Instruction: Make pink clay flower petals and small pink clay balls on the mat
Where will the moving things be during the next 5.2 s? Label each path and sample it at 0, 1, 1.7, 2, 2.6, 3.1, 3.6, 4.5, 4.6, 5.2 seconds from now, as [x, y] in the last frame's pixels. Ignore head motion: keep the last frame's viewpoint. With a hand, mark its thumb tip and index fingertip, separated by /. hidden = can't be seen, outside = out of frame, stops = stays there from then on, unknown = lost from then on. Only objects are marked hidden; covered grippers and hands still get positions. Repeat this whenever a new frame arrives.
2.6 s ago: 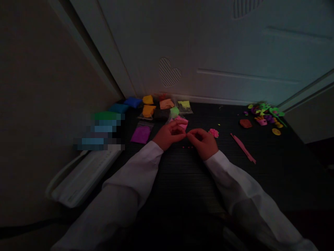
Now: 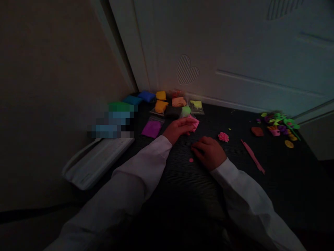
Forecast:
small pink clay petal: hidden hidden [202, 136] [200, 136] [199, 138] [199, 138] [199, 138] [191, 149] stops
left hand: [194, 128]/[197, 123] [194, 128]/[197, 124] [196, 129]/[199, 127] [196, 129]/[200, 127] [197, 130]/[201, 128] [197, 131]/[202, 131] [197, 131]/[203, 131] [195, 128]/[198, 125] [195, 128]/[197, 126] [193, 125]/[196, 123]
right hand: [193, 149]/[191, 147] [196, 145]/[194, 144] [205, 138]/[204, 135] [203, 139]/[202, 136] [200, 141]/[201, 136] [199, 141]/[202, 135] [200, 141]/[203, 134] [192, 152]/[192, 148] [192, 152]/[192, 148] [199, 156]/[192, 148]

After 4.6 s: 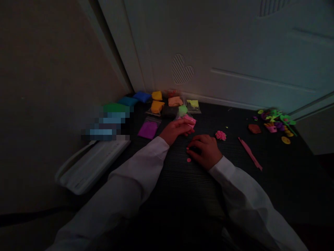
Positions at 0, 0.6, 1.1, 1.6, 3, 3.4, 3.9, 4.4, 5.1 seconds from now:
small pink clay petal: [188, 149] [187, 148] [187, 147] [187, 148] [194, 148] [198, 141] [195, 136] [197, 137] [198, 139]
left hand: [192, 127]/[194, 125] [189, 125]/[192, 123] [189, 125]/[193, 123] [189, 125]/[193, 123] [190, 126]/[193, 124] [194, 132]/[199, 131] [194, 133]/[198, 128] [196, 139]/[199, 128] [197, 140]/[199, 129]
right hand: [189, 152]/[189, 147] [196, 155]/[189, 148] [194, 156]/[188, 149] [193, 156]/[188, 149] [198, 150]/[196, 148] [202, 145]/[200, 142] [201, 145]/[197, 137] [202, 145]/[197, 136] [201, 143]/[199, 137]

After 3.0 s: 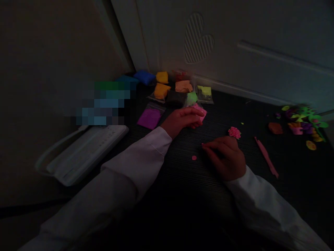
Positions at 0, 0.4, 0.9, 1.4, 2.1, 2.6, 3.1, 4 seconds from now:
small pink clay petal: [202, 145] [208, 138] [205, 131] [208, 133] [209, 135] stops
left hand: [201, 118]/[205, 116] [205, 126]/[212, 126] [205, 128]/[210, 122] [207, 136]/[211, 122] [207, 136]/[211, 124] [207, 138]/[212, 122] stops
right hand: [208, 149]/[205, 146] [213, 143]/[211, 139] [212, 143]/[208, 133] [213, 144]/[208, 131] [212, 140]/[210, 133] [212, 138]/[210, 136] stops

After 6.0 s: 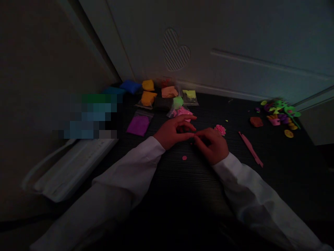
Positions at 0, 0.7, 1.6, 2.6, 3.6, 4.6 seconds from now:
small pink clay petal: [194, 135] [193, 135] [194, 134] [194, 135] [194, 135] [194, 147]
left hand: [194, 136]/[196, 119] [193, 136]/[196, 120] [193, 137]/[196, 117] [194, 137]/[196, 120] [194, 137]/[197, 120] [189, 130]/[192, 119]
right hand: [196, 139]/[195, 137] [196, 138]/[195, 137] [196, 137]/[196, 137] [197, 138]/[195, 137] [198, 138]/[196, 136] [199, 147]/[198, 148]

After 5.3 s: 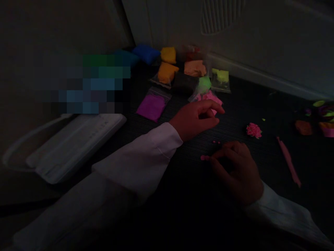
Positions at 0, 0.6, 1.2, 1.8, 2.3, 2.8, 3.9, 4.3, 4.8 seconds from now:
left hand: [217, 121]/[225, 115] [217, 122]/[225, 116] [217, 123]/[225, 117] [215, 131]/[221, 131] [217, 131]/[220, 128] [218, 132]/[220, 129] [219, 140]/[218, 138] [216, 142]/[218, 139] [217, 127]/[218, 127]
right hand: [213, 160]/[213, 159] [216, 160]/[216, 158] [211, 163]/[208, 161] [227, 145]/[224, 138] [223, 147]/[221, 144] [226, 145]/[224, 143] [229, 146]/[223, 139] [226, 149]/[218, 145] [227, 154]/[217, 139]

